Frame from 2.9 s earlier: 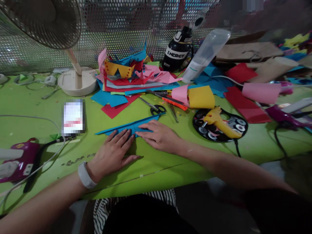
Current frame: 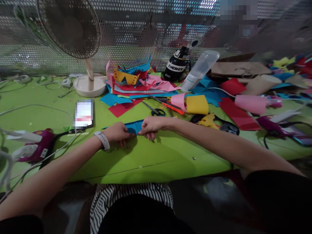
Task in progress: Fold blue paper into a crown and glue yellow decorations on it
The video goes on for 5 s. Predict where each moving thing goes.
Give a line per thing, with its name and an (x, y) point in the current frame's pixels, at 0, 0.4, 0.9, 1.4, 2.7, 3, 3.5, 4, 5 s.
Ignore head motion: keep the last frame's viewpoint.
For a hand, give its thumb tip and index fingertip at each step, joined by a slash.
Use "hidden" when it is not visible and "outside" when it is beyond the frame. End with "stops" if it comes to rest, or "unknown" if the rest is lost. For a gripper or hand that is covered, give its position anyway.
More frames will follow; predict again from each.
folded blue paper: (134, 127) (132, 128) (136, 128) (136, 127) (132, 137) (132, 137) (133, 138) (133, 140) (139, 132)
left hand: (137, 135)/(127, 142) (133, 139)/(119, 144) (129, 125)/(120, 131) (134, 123)/(132, 118) (138, 128)/(139, 130) (138, 130)/(140, 132) (137, 130)/(139, 131) (137, 130)/(139, 132) (136, 127)/(139, 130)
right hand: (134, 138)/(146, 135) (134, 138)/(146, 136) (140, 119)/(142, 120) (141, 119)/(140, 120) (141, 127)/(136, 120) (140, 129)/(136, 121) (140, 128)/(135, 121) (140, 129)/(135, 122) (143, 128)/(143, 130)

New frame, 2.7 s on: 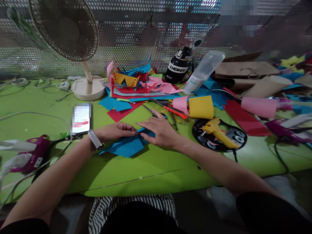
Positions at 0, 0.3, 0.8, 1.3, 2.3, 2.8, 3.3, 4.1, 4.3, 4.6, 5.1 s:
folded blue paper: (131, 144) (131, 145) (132, 146) (132, 147) (139, 139) (133, 132) (137, 138) (137, 129) (132, 117) (126, 115) (123, 111)
left hand: (138, 135)/(139, 137) (138, 137)/(140, 139) (137, 137)/(139, 138) (137, 138)/(139, 139) (136, 135)/(139, 137) (128, 128)/(129, 131) (134, 134)/(136, 136) (118, 125)/(117, 126) (112, 103)/(109, 96) (114, 98)/(116, 101) (121, 106)/(119, 108)
right hand: (141, 133)/(136, 126) (140, 136)/(135, 127) (141, 135)/(135, 127) (140, 136)/(135, 128) (144, 135)/(144, 136) (156, 125)/(155, 126) (143, 134)/(147, 136) (157, 126)/(161, 128) (154, 120)/(157, 123) (144, 122)/(147, 126) (143, 122)/(146, 126)

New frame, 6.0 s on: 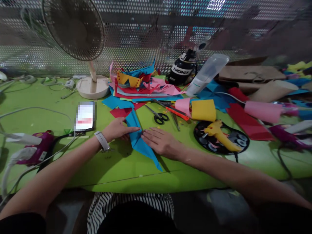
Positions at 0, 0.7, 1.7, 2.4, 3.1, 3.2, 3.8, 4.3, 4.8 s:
left hand: (141, 131)/(133, 129) (144, 148)/(145, 132) (143, 153)/(147, 131) (142, 151)/(146, 130) (143, 155)/(144, 144) (144, 156)/(144, 145) (145, 160)/(146, 146) (145, 160)/(146, 146) (145, 160)/(144, 147)
right hand: (149, 141)/(142, 139) (158, 152)/(149, 151) (147, 144)/(153, 148) (146, 141)/(152, 143) (146, 139)/(152, 141) (146, 139)/(152, 141) (146, 138)/(150, 139) (147, 143)/(144, 138) (147, 149)/(143, 138)

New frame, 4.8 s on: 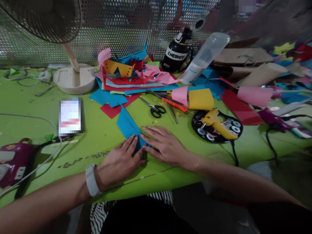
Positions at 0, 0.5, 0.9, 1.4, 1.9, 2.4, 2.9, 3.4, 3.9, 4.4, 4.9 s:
left hand: (144, 160)/(142, 146) (144, 160)/(141, 147) (144, 161)/(141, 146) (144, 160)/(141, 146) (144, 160)/(141, 145) (144, 159)/(140, 149) (146, 160)/(147, 147) (146, 160)/(145, 149) (146, 161)/(144, 150) (141, 164)/(143, 153) (151, 173)/(145, 147)
right hand: (145, 148)/(140, 136) (143, 150)/(139, 135) (143, 149)/(139, 135) (143, 149)/(139, 135) (143, 148)/(139, 135) (143, 149)/(139, 135) (148, 143)/(140, 136) stops

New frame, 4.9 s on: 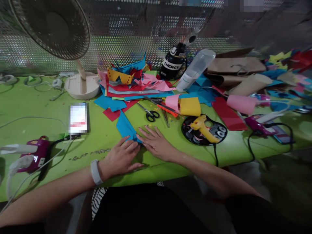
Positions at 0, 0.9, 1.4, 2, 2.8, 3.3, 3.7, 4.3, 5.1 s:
folded blue paper: (128, 131) (125, 132) (134, 125) (133, 132) (137, 132) (137, 130) (138, 130) (137, 128) (137, 127)
left hand: (143, 167)/(140, 147) (115, 152)/(117, 146) (131, 121)/(130, 128) (131, 125)/(126, 129) (131, 137)/(133, 123) (132, 140)/(132, 124) (132, 143)/(134, 126) (133, 143)/(133, 127) (133, 145)/(134, 128)
right hand: (144, 145)/(136, 136) (136, 128)/(135, 127) (133, 128)/(135, 130) (138, 145)/(128, 145) (141, 152)/(133, 147) (142, 149)/(136, 148) (145, 151)/(141, 150) (145, 149)/(143, 149) (138, 134)/(140, 138)

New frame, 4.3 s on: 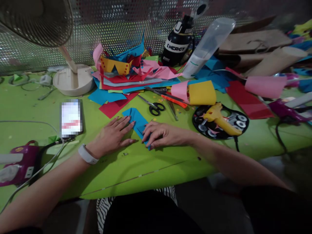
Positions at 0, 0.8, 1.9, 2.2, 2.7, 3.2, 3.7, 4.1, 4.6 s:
left hand: (135, 143)/(134, 124) (136, 145)/(135, 125) (135, 149)/(135, 124) (135, 153)/(137, 124) (134, 155)/(137, 125) (135, 155)/(138, 126) (135, 154)/(139, 128) stops
right hand: (149, 150)/(147, 150) (140, 132)/(143, 136) (141, 133)/(143, 134) (141, 134)/(143, 135) (140, 133)/(143, 134) (140, 133)/(143, 134) (140, 132)/(143, 134) (140, 133)/(141, 130) (142, 135)/(141, 130)

